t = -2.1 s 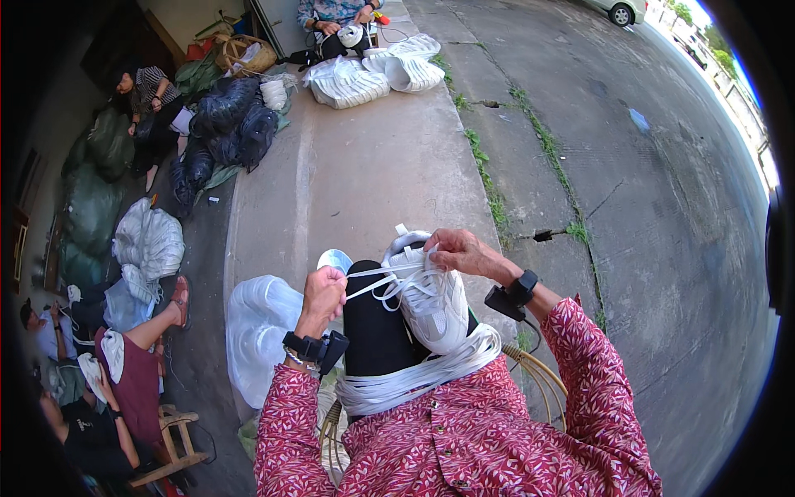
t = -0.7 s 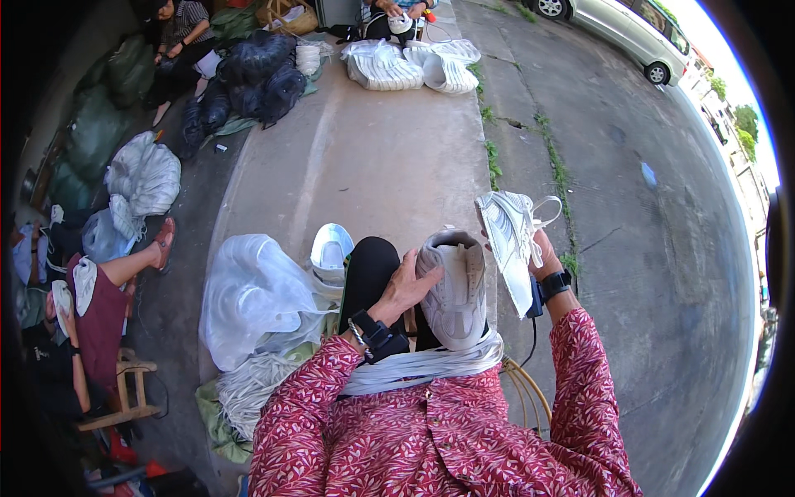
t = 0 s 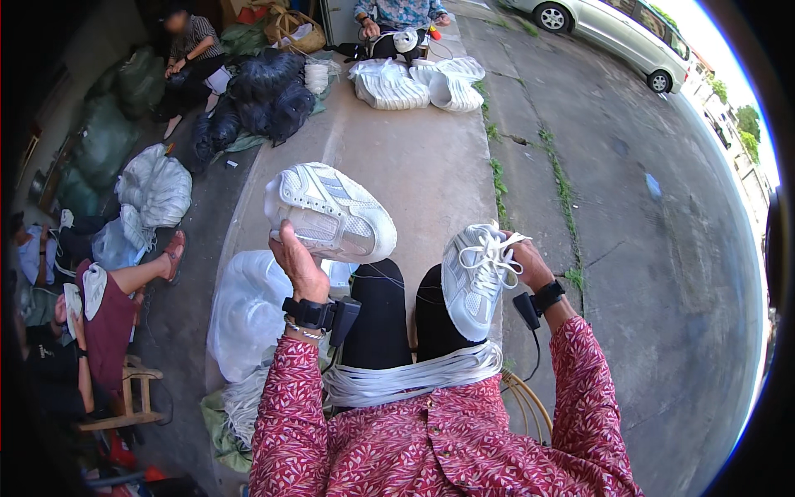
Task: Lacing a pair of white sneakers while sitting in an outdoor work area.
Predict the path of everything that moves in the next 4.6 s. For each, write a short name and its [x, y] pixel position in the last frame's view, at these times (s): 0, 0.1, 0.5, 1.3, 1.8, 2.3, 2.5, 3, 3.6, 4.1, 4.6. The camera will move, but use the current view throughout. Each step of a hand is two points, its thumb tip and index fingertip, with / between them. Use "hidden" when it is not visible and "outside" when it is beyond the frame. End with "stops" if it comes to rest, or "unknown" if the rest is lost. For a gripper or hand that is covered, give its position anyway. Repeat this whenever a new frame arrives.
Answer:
white sneaker with tied laces: [475, 281] [458, 288] hidden hidden hidden hidden hidden hidden hidden hidden hidden
white sneaker with open eyelets: [332, 214] [341, 223] [443, 286] [445, 300] [441, 302] [443, 301] [445, 295] stops
single flat white shoelace: hidden hidden hidden hidden hidden hidden [450, 344] [493, 282] [512, 249] [502, 282] [460, 309]
left hand: [285, 220]/[286, 218] [296, 225]/[294, 220] [423, 251]/[400, 240] [441, 292]/[410, 282] [425, 377]/[425, 375] [426, 371]/[427, 369] [440, 344]/[438, 344] [428, 312]/[432, 323] [278, 250]/[290, 257] [301, 275]/[310, 281] [449, 319]/[449, 325]
right hand: [498, 256]/[492, 245] [481, 248]/[470, 242] [474, 263]/[466, 260] [446, 260]/[447, 240] [440, 265]/[443, 243] [445, 267]/[448, 244] [457, 286]/[449, 279] [569, 248]/[561, 270] [630, 247]/[625, 263] [658, 239]/[650, 243] [479, 320]/[474, 326]

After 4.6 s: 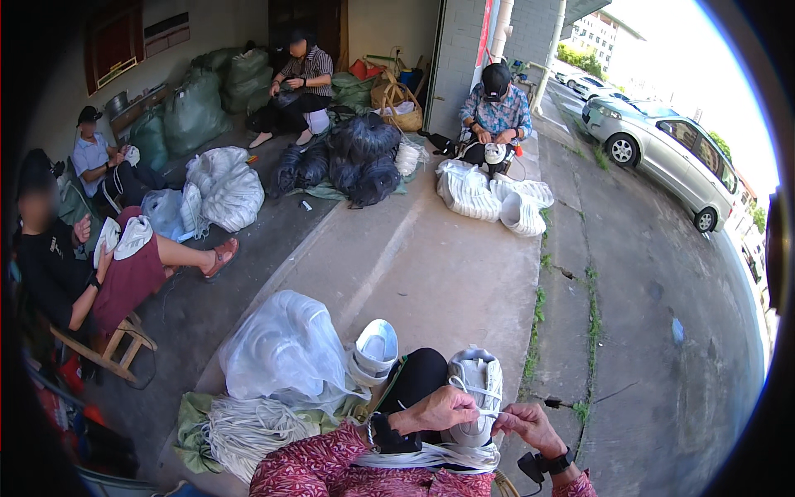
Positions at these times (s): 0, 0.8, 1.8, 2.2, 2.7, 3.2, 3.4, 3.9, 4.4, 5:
left hand: [477, 415]/[473, 420] [486, 415]/[475, 426] [459, 407]/[453, 421] [465, 400]/[454, 420] [463, 401]/[452, 420] [463, 405]/[452, 421] stops
right hand: [500, 422]/[493, 426] [503, 417]/[500, 397] [493, 399]/[491, 400] [486, 407]/[486, 404] stops

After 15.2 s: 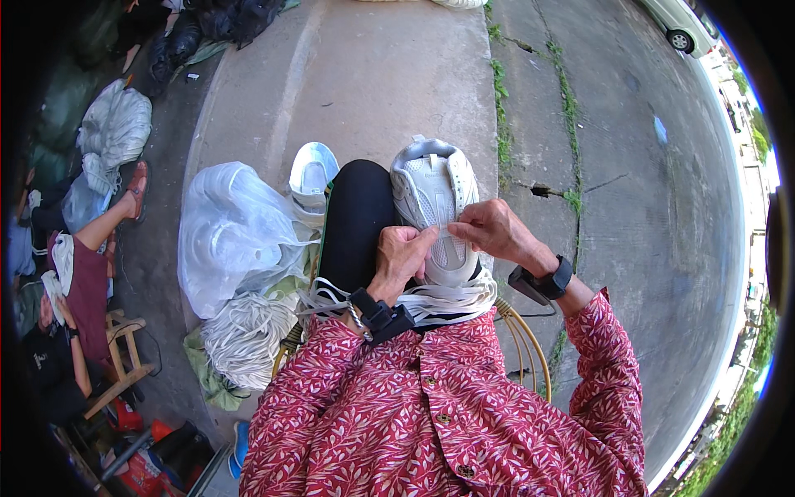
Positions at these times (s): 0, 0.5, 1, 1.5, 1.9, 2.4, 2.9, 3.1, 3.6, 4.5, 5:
left hand: [436, 227]/[428, 255] [435, 230]/[428, 256] [434, 229]/[427, 255] [434, 229]/[427, 255] [434, 230]/[427, 256] [436, 237]/[429, 257] [438, 239]/[428, 258] [438, 238]/[429, 257] [436, 238]/[430, 253] [430, 232]/[430, 224] [432, 230]/[429, 231]
right hand: [454, 229]/[462, 233] [465, 226]/[469, 233] [459, 231]/[466, 233] [465, 228]/[467, 230] [466, 232]/[469, 229] [463, 234]/[466, 233] [457, 231]/[462, 233] [449, 231]/[453, 232] [458, 232]/[458, 229] [459, 224]/[462, 200] [437, 164]/[439, 153]

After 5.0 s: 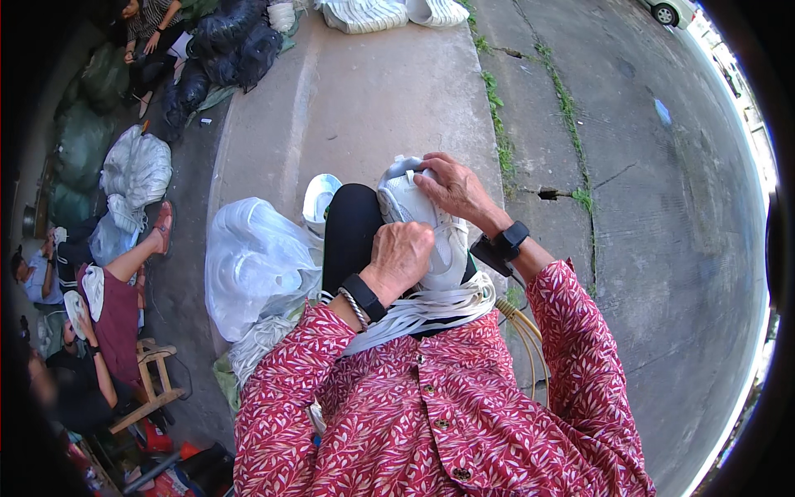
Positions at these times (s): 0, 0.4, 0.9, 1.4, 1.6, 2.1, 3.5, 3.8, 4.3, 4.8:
single flat white shoelace: [440, 232] [448, 232] [425, 240] [432, 241] [381, 237] [371, 258] [415, 242] [430, 236] [458, 230] [427, 235]
left hand: [420, 240]/[418, 241] [418, 244]/[420, 242] [385, 256]/[379, 253] [408, 245]/[397, 248] [300, 240]/[292, 244] [277, 265]/[269, 251] [279, 276]/[276, 278] [301, 270]/[301, 257] [327, 246]/[349, 233] [186, 284]/[191, 284]
right hand: [419, 179]/[422, 168] [415, 182]/[419, 173] [413, 184]/[419, 175] [417, 187]/[422, 173] [417, 187]/[423, 173] [429, 203]/[434, 176] [546, 172]/[532, 168] [615, 159]/[602, 149] [695, 186]/[688, 175] [714, 237]/[713, 233]

